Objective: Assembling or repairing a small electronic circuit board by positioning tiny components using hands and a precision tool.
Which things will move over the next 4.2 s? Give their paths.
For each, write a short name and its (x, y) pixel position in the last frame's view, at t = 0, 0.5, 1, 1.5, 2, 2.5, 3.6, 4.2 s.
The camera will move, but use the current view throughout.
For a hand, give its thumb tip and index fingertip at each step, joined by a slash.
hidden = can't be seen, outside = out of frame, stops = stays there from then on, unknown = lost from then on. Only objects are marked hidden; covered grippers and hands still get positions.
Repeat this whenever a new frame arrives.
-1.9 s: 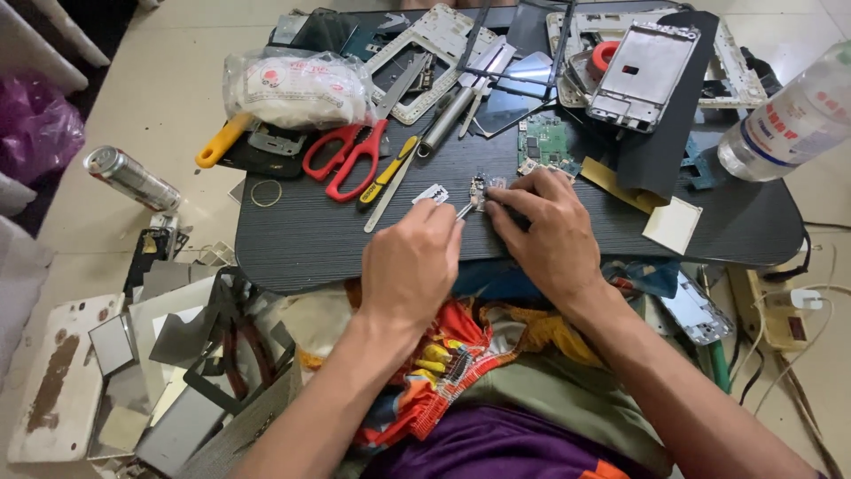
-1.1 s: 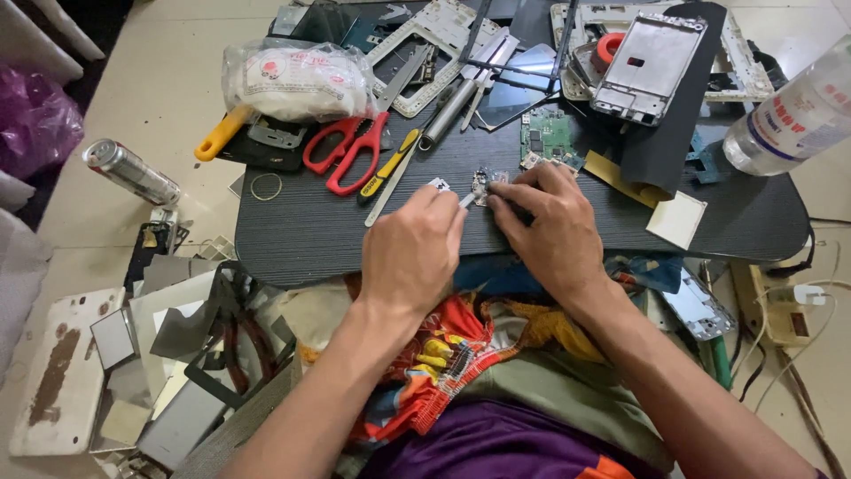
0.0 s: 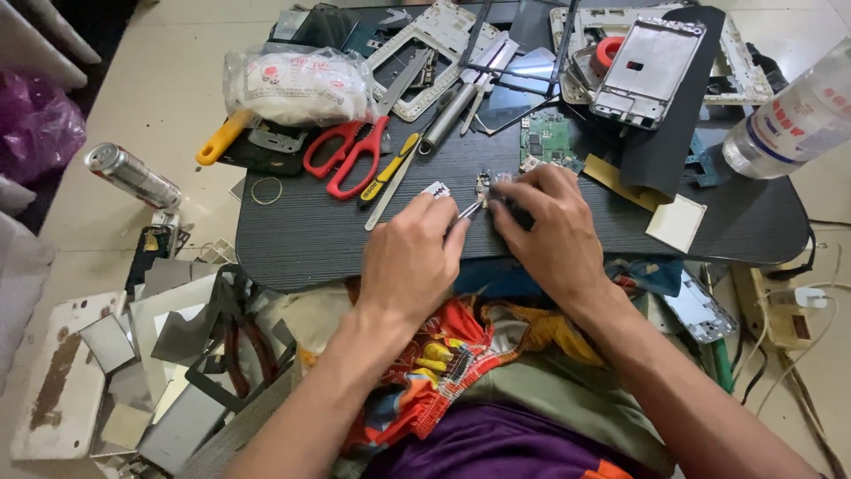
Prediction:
curved metal tweezers: (456, 220) (471, 209) (459, 213) (456, 211) (425, 192) (396, 174) stops
left hand: (466, 223)/(459, 229) (472, 214)/(464, 221) (471, 213)/(461, 223) (466, 217)/(457, 224) (419, 171)/(407, 154) (440, 204)/(428, 183) (481, 179)/(481, 186) (479, 183)/(481, 194)
right hand: (495, 204)/(496, 189) (497, 202)/(495, 189) (499, 200)/(497, 183) (505, 203)/(505, 166) (500, 193)/(509, 159) (486, 201)/(497, 162) (515, 162)/(502, 185) (511, 164)/(501, 184)

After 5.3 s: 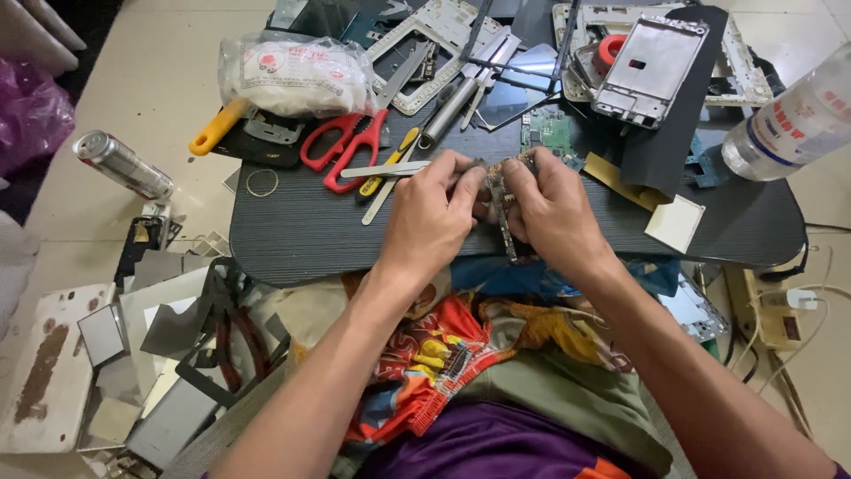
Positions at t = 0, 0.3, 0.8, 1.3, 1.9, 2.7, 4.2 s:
small dark circuit board: (501, 194) (501, 196) (504, 196) (506, 193) (512, 187) (513, 179) (500, 183)
double-edge razor blade: (480, 166) (478, 166) (480, 165) (480, 164) (488, 155) (484, 182) (484, 192)
left hand: (476, 168)/(479, 181) (472, 168)/(477, 181) (477, 168)/(482, 186) (482, 167)/(486, 188) (487, 151)/(493, 173) (482, 183)/(489, 202) (487, 199)/(484, 204)
right hand: (511, 161)/(504, 184) (507, 166)/(505, 189) (512, 164)/(508, 187) (508, 157)/(502, 183) (518, 153)/(505, 173) (518, 147)/(517, 162) (507, 158)/(517, 175)

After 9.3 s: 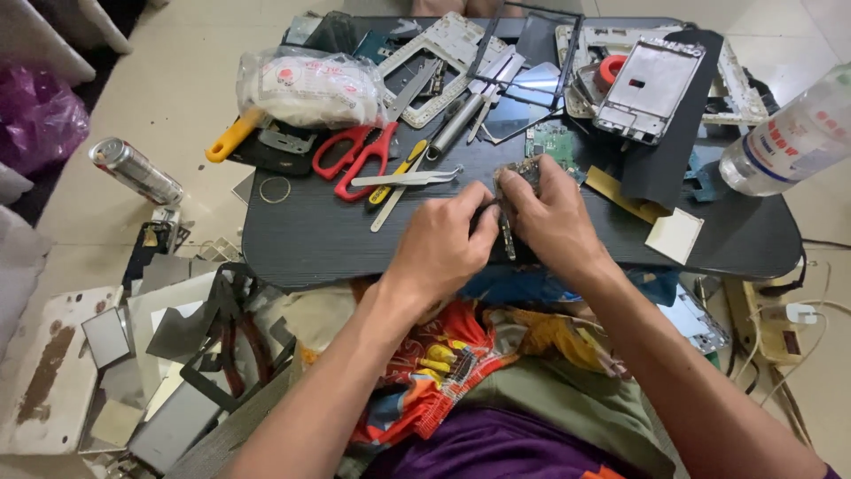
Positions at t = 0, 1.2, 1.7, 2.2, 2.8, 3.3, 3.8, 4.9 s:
left hand: (493, 211)/(487, 217) (493, 207)/(491, 215) (493, 212)/(488, 216) (492, 212)/(489, 215) (492, 215)/(489, 217) (495, 215)/(492, 216) (494, 211)/(489, 215) (489, 194)/(490, 206)

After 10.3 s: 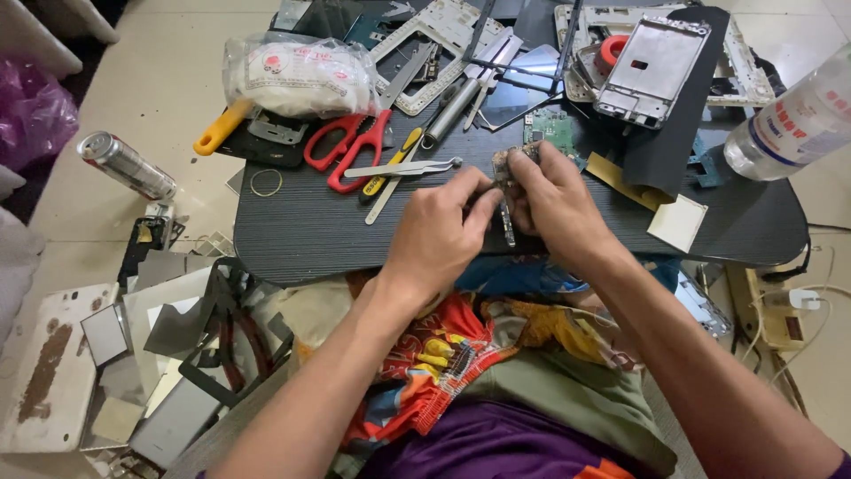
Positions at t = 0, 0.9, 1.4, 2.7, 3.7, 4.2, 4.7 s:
double-edge razor blade: (495, 186) (475, 172) (482, 184) (485, 182) (486, 189) (485, 182) (486, 190)
left hand: (496, 193)/(495, 200) (475, 176)/(479, 193) (484, 190)/(480, 201) stops

